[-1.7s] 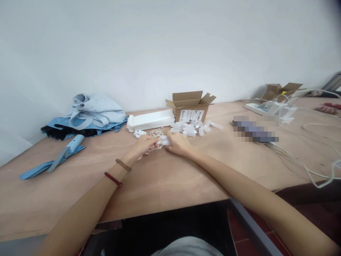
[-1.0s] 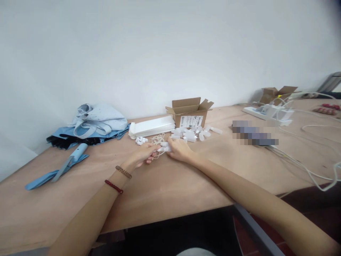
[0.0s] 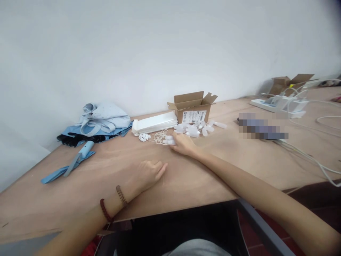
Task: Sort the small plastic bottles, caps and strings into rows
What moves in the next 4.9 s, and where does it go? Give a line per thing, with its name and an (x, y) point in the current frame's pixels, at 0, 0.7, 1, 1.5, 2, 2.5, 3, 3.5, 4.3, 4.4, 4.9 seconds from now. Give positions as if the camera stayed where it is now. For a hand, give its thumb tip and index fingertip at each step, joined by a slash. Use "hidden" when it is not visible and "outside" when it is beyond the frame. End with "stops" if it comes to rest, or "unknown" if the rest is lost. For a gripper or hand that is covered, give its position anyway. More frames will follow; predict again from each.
left hand: (167, 169)/(158, 175) (149, 128)/(147, 133) (147, 130)/(148, 134) (139, 131)/(143, 132) (136, 144)/(134, 142) (142, 144)/(140, 137) (139, 145)/(137, 139) (137, 144)/(138, 143) (137, 144)/(138, 142) (138, 144)/(138, 143) (141, 144)/(140, 142)

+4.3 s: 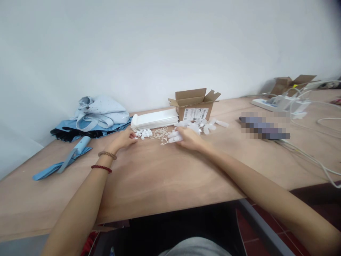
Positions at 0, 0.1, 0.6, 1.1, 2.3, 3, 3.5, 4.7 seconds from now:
bunch of small translucent bottles: (174, 137) (174, 137) (176, 135) (171, 139) (179, 128) (182, 123) (195, 112) (190, 121)
bunch of white strings: (164, 140) (164, 140) (165, 138) (165, 148) (171, 137) (164, 131) (161, 133) hidden
left hand: (136, 140)/(137, 139) (137, 140)/(137, 139) (141, 140)/(139, 138) (164, 130)/(167, 139) (175, 139)/(166, 149) (164, 129)/(160, 138) (158, 128)/(160, 124) (196, 135)/(186, 115)
right hand: (179, 140)/(176, 133) (179, 140)/(176, 134) (180, 139)/(175, 132) (174, 137)/(169, 135) (185, 126)/(176, 123) (190, 125)/(182, 118) (194, 116)/(194, 110) (190, 125)/(189, 117)

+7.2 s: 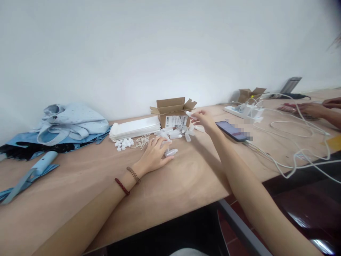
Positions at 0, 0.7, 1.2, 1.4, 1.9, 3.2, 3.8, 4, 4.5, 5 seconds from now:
bunch of white-capped small bottles: (190, 114) (189, 122) (187, 129) (193, 124) (199, 120) (167, 132) (162, 134) (162, 137) (174, 130) (175, 134)
right hand: (190, 115)/(195, 116) (188, 123)/(188, 124) (188, 137)/(190, 135) (192, 131)/(195, 126) (200, 125)/(199, 118) (166, 141)/(167, 139) (158, 145)/(160, 139) (158, 145)/(160, 140) (174, 136)/(175, 132) (178, 138)/(177, 134)

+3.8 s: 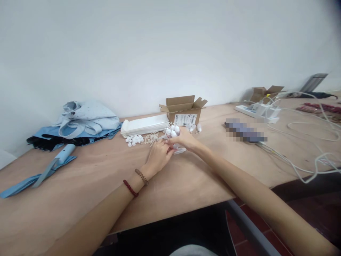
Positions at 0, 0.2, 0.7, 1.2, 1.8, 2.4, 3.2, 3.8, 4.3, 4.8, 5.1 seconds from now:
bunch of white-capped small bottles: (173, 132) (172, 134) (183, 128) (183, 133) (183, 131) (172, 134) (186, 119) (193, 118) (191, 122) (187, 128) (188, 124)
left hand: (175, 149)/(172, 151) (164, 143)/(164, 147) (168, 145)/(168, 146) (178, 152)/(177, 149) (169, 143)/(170, 145) unknown
right hand: (168, 142)/(170, 136) (168, 142)/(170, 137) (183, 134)/(184, 130) (186, 136)/(185, 132) (184, 133)/(186, 130) (167, 142)/(170, 137) (186, 125)/(189, 124) (192, 124)/(192, 123) (189, 128)/(191, 127) (188, 135)/(189, 134) (186, 131)/(187, 129)

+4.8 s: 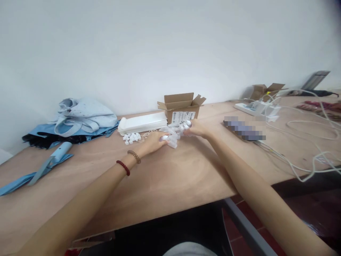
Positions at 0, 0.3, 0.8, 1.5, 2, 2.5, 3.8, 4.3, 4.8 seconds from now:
bunch of white-capped small bottles: (185, 126) (186, 122) (161, 138) (160, 143) (162, 141) (157, 142) (155, 144) stops
left hand: (168, 141)/(172, 135) (169, 134)/(169, 132) (151, 133)/(160, 133) unknown
right hand: (186, 133)/(187, 132) (184, 129)/(185, 127) (154, 149)/(156, 143) (156, 156)/(157, 143) (159, 149)/(162, 141) (157, 150)/(156, 139) (154, 152)/(154, 143) (153, 153)/(152, 142) unknown

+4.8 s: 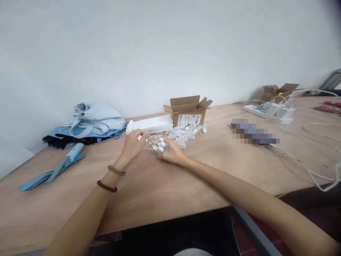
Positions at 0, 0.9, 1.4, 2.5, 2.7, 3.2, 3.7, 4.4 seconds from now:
left hand: (147, 131)/(148, 137) (159, 144)/(153, 155) (159, 148)/(157, 149) (164, 151)/(164, 149) (163, 151)/(162, 150) (160, 150)/(156, 152) (159, 147)/(157, 149) (160, 144)/(154, 154)

